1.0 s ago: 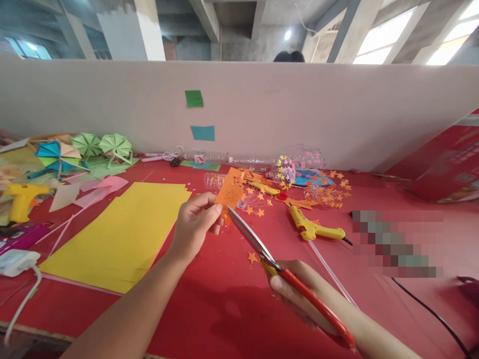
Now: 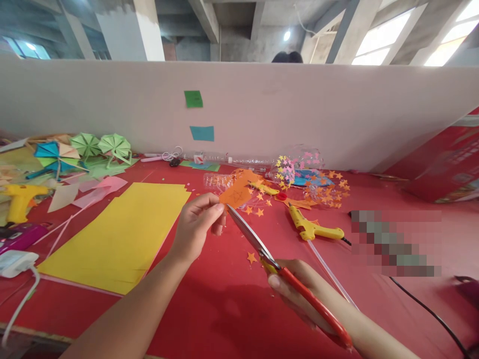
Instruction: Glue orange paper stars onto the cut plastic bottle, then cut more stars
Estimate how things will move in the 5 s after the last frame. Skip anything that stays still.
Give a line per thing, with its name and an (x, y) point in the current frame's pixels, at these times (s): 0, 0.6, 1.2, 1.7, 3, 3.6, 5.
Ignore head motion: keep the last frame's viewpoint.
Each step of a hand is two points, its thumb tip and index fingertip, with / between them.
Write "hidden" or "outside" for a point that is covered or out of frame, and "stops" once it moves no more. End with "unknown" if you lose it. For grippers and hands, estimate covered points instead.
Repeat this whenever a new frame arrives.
orange paper strip: (237, 192) (237, 193) (230, 189) (225, 191) (225, 190) (241, 197) (247, 216)
left hand: (221, 205)/(220, 219) (220, 206)/(219, 219) (220, 208)/(219, 221) (229, 212)/(231, 224) (229, 211)/(232, 223) (220, 202)/(223, 216) (224, 207)/(222, 222)
right hand: (258, 282)/(287, 293) (257, 278)/(285, 294) (258, 281)/(286, 296) (268, 279)/(290, 297) (264, 273)/(289, 297) (260, 272)/(284, 291) (259, 278)/(283, 294)

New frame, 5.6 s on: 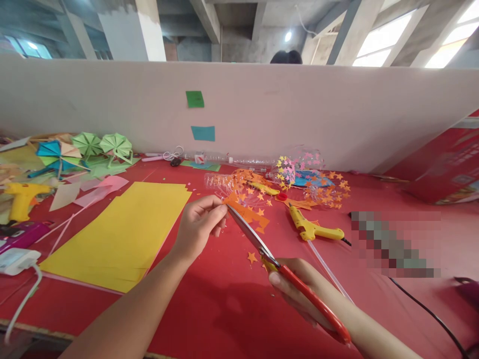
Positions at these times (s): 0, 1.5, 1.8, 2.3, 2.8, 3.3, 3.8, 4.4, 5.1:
red-handled scissors: (276, 263) (276, 264) (276, 264) (277, 262) (305, 219) (297, 229) (283, 232) (311, 223) (302, 227)
orange paper strip: (248, 214) (249, 203) (247, 201) (246, 201) (269, 235) (269, 244) (270, 247) (280, 233) (270, 237)
orange paper star: hidden hidden hidden (232, 213) (251, 255) (251, 255) (251, 255) (252, 256) (257, 257)
left hand: (225, 206)/(223, 221) (232, 210)/(232, 220) (231, 211)/(234, 220) (231, 211)/(231, 220) (254, 238)/(246, 246) (262, 242)/(254, 249) (265, 247)/(259, 254) (252, 247)/(247, 255) (264, 251)/(259, 257)
right hand: (259, 277)/(287, 291) (262, 271)/(287, 293) (260, 273)/(288, 292) (259, 271)/(284, 287) (289, 228)/(290, 250) (280, 242)/(289, 252) (275, 246)/(290, 253) (292, 235)/(299, 242) (284, 242)/(291, 246)

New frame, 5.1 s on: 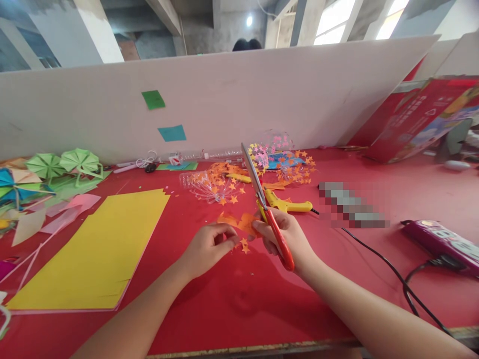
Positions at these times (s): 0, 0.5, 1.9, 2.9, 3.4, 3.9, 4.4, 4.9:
red-handled scissors: (266, 207) (254, 219) (244, 241) (243, 242) (244, 242) (243, 244) stops
orange paper strip: (239, 223) (221, 222) (192, 201) (195, 200) (194, 200) (185, 201) (183, 206) (185, 207)
left hand: (238, 237)/(237, 243) (235, 231)/(232, 246) (198, 206)/(201, 213) (195, 205)/(198, 213) (195, 205)/(197, 215) (190, 206)/(191, 215) (193, 209)/(196, 220) (196, 210)/(198, 221)
right hand: (251, 224)/(259, 227) (244, 238)/(249, 239) (233, 253)/(256, 270) (230, 252)/(257, 268) (228, 258)/(256, 269) (227, 261)/(256, 268) (232, 258)/(254, 272) (231, 258)/(253, 274)

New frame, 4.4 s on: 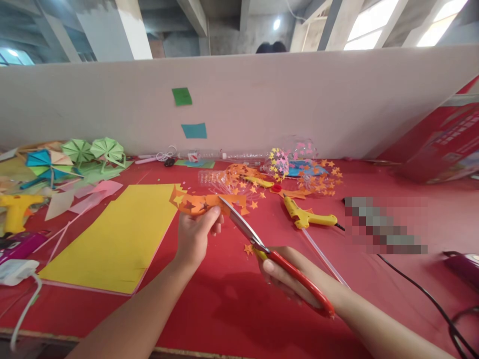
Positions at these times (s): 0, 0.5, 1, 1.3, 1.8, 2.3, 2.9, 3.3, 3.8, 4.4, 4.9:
orange paper strip: (207, 203) (209, 204) (211, 204) (211, 204) (209, 192) (215, 188) (216, 191) stops
left hand: (217, 208)/(219, 219) (220, 209)/(221, 221) (222, 209)/(224, 219) (221, 208)/(223, 220) (213, 198)/(212, 212) (215, 199)/(219, 205) (215, 203)/(219, 211) stops
right hand: (259, 264)/(277, 282) (258, 265)/(276, 284) (253, 261)/(276, 282) stops

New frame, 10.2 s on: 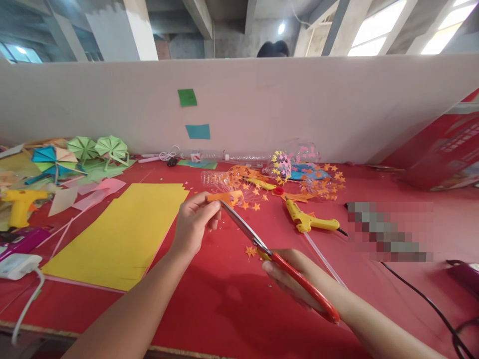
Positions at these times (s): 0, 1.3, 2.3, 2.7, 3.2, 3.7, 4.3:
left hand: (219, 202)/(219, 210) (220, 206)/(222, 221) (222, 207)/(223, 221) (220, 205)/(223, 217) (219, 202)/(220, 213) stops
right hand: (255, 271)/(284, 284) (253, 272)/(278, 287) (250, 262)/(278, 281) (249, 264)/(276, 280) (249, 264)/(278, 276) (249, 272)/(279, 284) (250, 272)/(278, 286)

